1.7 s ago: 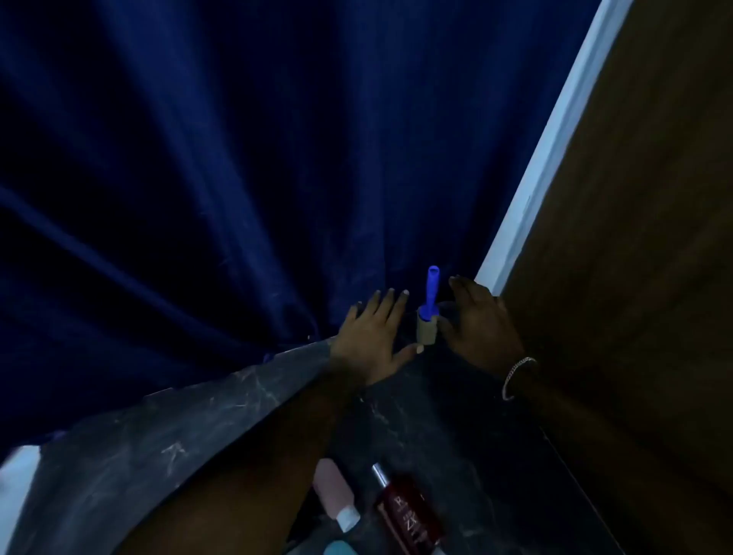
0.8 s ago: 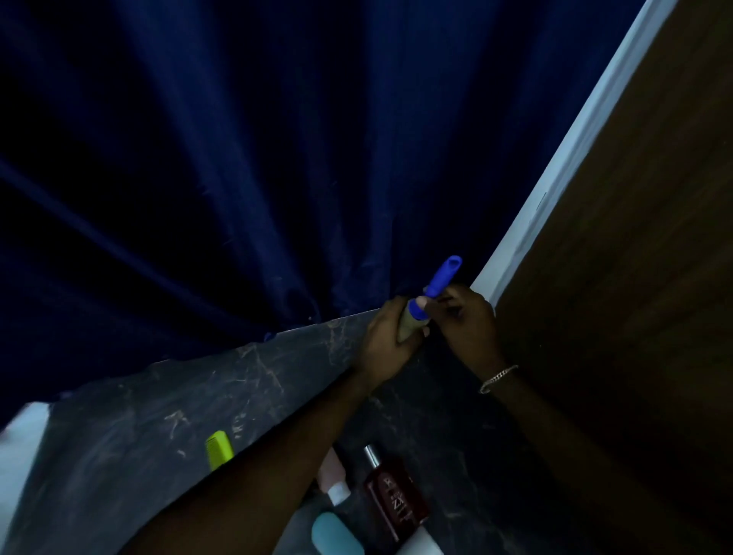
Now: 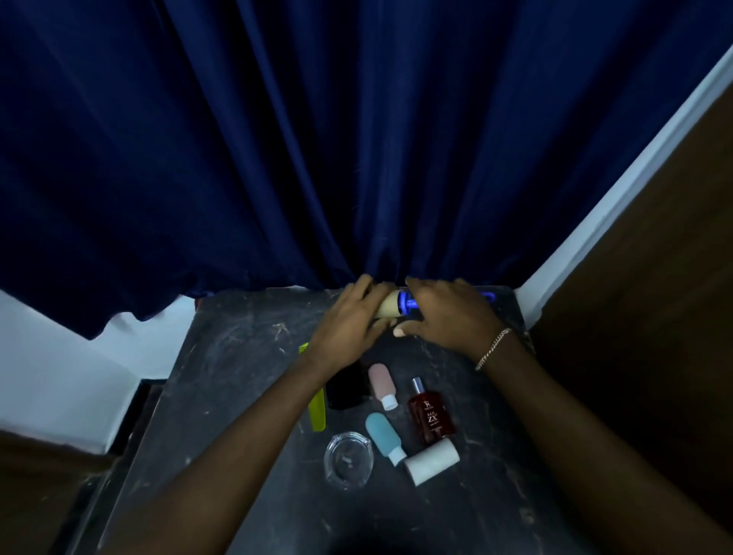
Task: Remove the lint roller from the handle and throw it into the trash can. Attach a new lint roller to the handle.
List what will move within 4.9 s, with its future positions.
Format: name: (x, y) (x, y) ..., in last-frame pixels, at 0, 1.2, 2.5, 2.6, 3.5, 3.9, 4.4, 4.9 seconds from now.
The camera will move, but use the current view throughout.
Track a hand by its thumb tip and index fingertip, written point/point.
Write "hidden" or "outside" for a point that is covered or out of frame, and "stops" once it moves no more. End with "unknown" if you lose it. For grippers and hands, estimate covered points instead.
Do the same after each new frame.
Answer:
blue lint roller handle: (431, 302) (199, 420) outside outside outside outside (201, 523) (420, 457)
used beige lint roll: (388, 304) (101, 445) outside outside hidden hidden hidden hidden
left hand: (391, 320)/(394, 288) (110, 470)/(96, 437) outside outside outside outside outside/(113, 484) (371, 483)/(357, 412)
right hand: (392, 326)/(409, 292) (175, 438)/(183, 429) outside outside outside outside (175, 532)/(186, 527) (400, 458)/(406, 443)

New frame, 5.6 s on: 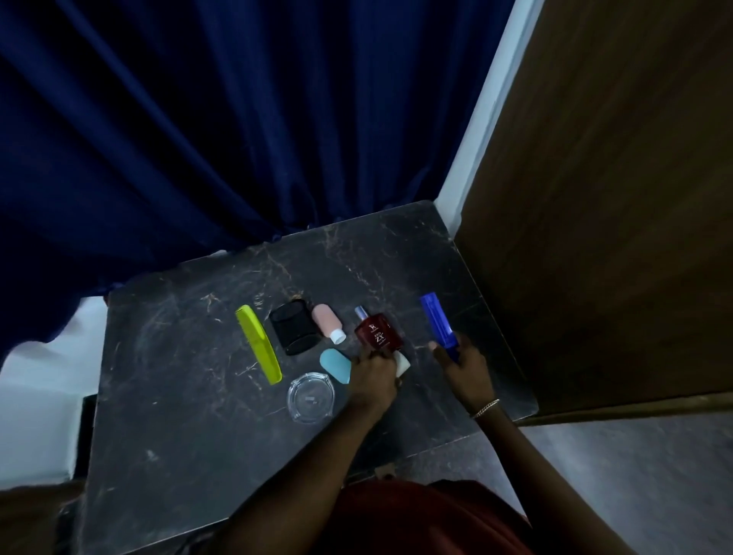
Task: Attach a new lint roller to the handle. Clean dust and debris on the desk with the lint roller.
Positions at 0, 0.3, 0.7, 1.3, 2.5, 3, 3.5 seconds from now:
blue lint roller handle: (448, 341) (450, 339) (435, 341) (392, 332) (385, 288) (424, 233) (394, 252)
new white lint roll: (397, 364) (404, 363) (365, 326) (322, 322) (358, 271) (410, 215) (376, 239)
left hand: (394, 378)/(384, 357) (400, 376)/(391, 354) (364, 345)/(356, 313) (309, 344)/(317, 306) (331, 314)/(330, 253) (328, 289)/(304, 243) (318, 291)/(286, 250)
right hand: (431, 343)/(437, 338) (433, 341)/(437, 336) (419, 350)/(422, 333) (381, 350)/(374, 288) (398, 292)/(395, 309) (428, 241)/(426, 247) (400, 258)/(403, 263)

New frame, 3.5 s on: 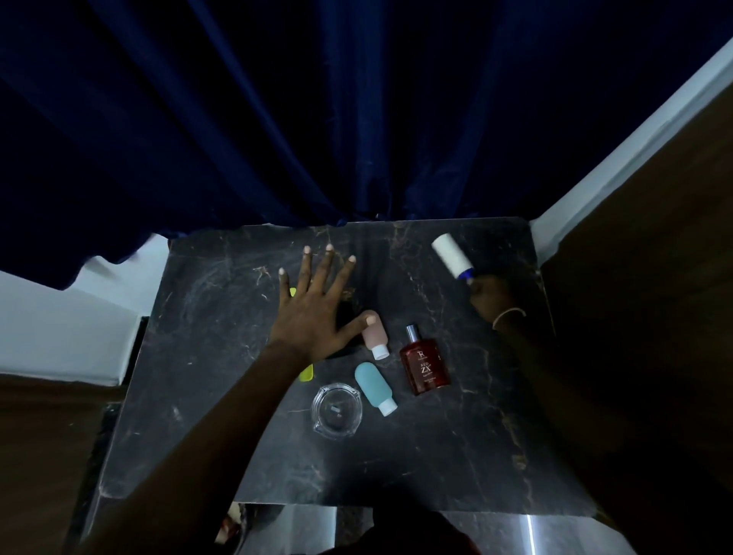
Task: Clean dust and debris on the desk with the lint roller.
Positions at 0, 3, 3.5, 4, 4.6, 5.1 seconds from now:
blue lint roller handle: (468, 277) (417, 298) (435, 282) (453, 267) (410, 293) (439, 276)
new white lint roll: (451, 255) (392, 286) (417, 264) (442, 244) (387, 280) (421, 259)
left hand: (373, 314)/(349, 256) (383, 313)/(359, 256) (387, 311)/(364, 253) (378, 317)/(355, 262) (376, 322)/(353, 265) (358, 329)/(331, 273)
right hand: (475, 287)/(475, 291) (426, 303)/(431, 306) unknown

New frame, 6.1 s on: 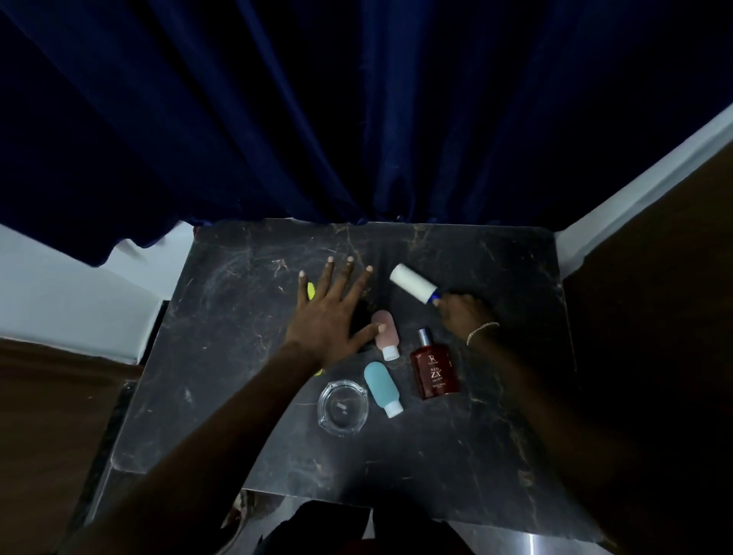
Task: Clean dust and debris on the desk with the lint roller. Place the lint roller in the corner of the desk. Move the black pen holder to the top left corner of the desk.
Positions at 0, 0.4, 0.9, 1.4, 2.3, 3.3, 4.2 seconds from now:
blue lint roller handle: (435, 298) (438, 290) (491, 241) (508, 217) stops
new white lint roll: (412, 283) (418, 280) (468, 250) (498, 234) stops
black mesh pen holder: (359, 320) (359, 320) (359, 320) (359, 320) (359, 320) (359, 320) (332, 323)
left hand: (382, 322)/(365, 264) (404, 300)/(423, 251) (469, 262)/(471, 239) (497, 245)/(494, 227) (494, 242)/(480, 206) (339, 321)/(321, 275) (326, 328)/(315, 324)
right hand: (439, 302)/(447, 307) (441, 292)/(447, 296) (503, 239)/(507, 234) (510, 207)/(519, 193) (514, 216)/(538, 187) (370, 320)/(386, 281) (338, 325)/(349, 327)

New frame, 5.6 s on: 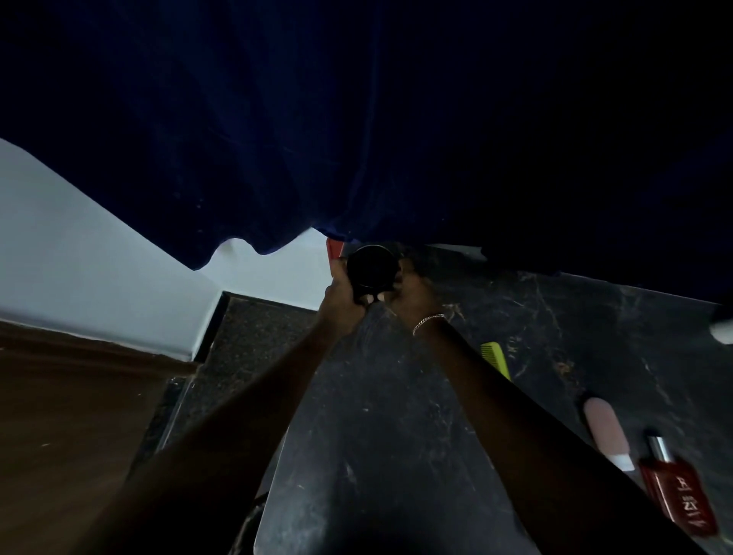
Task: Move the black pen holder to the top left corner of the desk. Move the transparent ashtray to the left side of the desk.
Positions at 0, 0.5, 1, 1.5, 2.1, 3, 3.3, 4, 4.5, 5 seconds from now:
transparent glass ashtray: (577, 531) (577, 531) (577, 531) (577, 531) (577, 531) (559, 526) (505, 488) (369, 362) (354, 332) (353, 329)
left hand: (371, 301)/(349, 261) (368, 297)/(345, 260) (370, 330)/(334, 290) (463, 433)/(444, 373) (577, 546)/(548, 484) (535, 530)/(530, 522) (479, 500)/(477, 495) (350, 387)/(351, 372) (337, 350)/(336, 342) (336, 343)/(331, 335)
right hand: (385, 292)/(394, 260) (384, 288)/(391, 262) (399, 332)/(431, 290) (481, 437)/(518, 384) outside/(631, 517) (589, 542)/(582, 520) (523, 501)/(520, 482) (391, 374)/(384, 359) (375, 344)/(369, 332) (373, 339)/(368, 325)

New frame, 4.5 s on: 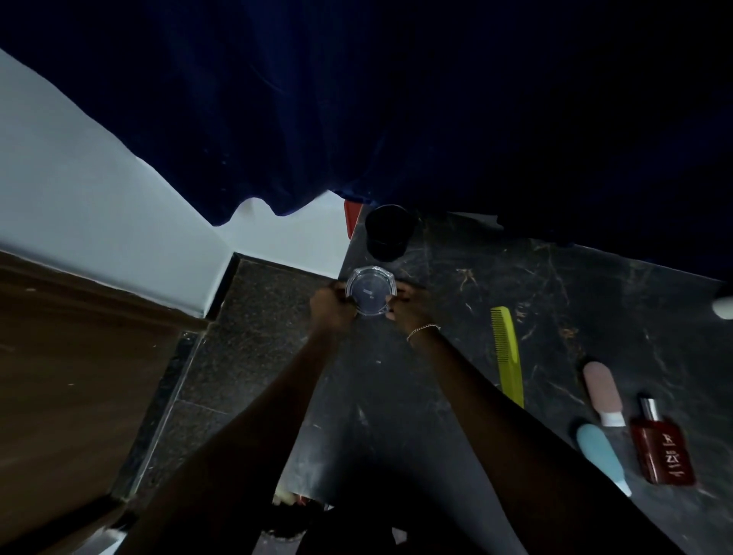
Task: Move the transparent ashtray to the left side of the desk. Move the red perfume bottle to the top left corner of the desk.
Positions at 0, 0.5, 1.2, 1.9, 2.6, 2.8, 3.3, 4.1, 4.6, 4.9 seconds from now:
red perfume bottle: (662, 450) (662, 450) (662, 450) (662, 450) (662, 445) (657, 440) (668, 444) (522, 351) (455, 271) (454, 249)
left hand: (354, 306)/(353, 298) (353, 299)/(349, 292) (346, 295)/(341, 298) (516, 406)/(518, 367) (675, 468)/(659, 461) (669, 457)/(661, 460) (676, 461)/(673, 460) (524, 368)/(518, 350) (449, 290)/(441, 258) (445, 260)/(440, 239)
right hand: (391, 303)/(385, 291) (389, 297)/(385, 284) (389, 296)/(404, 285) (538, 416)/(563, 381) (691, 461)/(684, 440) (688, 462)/(676, 449) (698, 474)/(702, 453) (539, 376)/(544, 349) (464, 285)/(468, 263) (459, 263)/(464, 240)

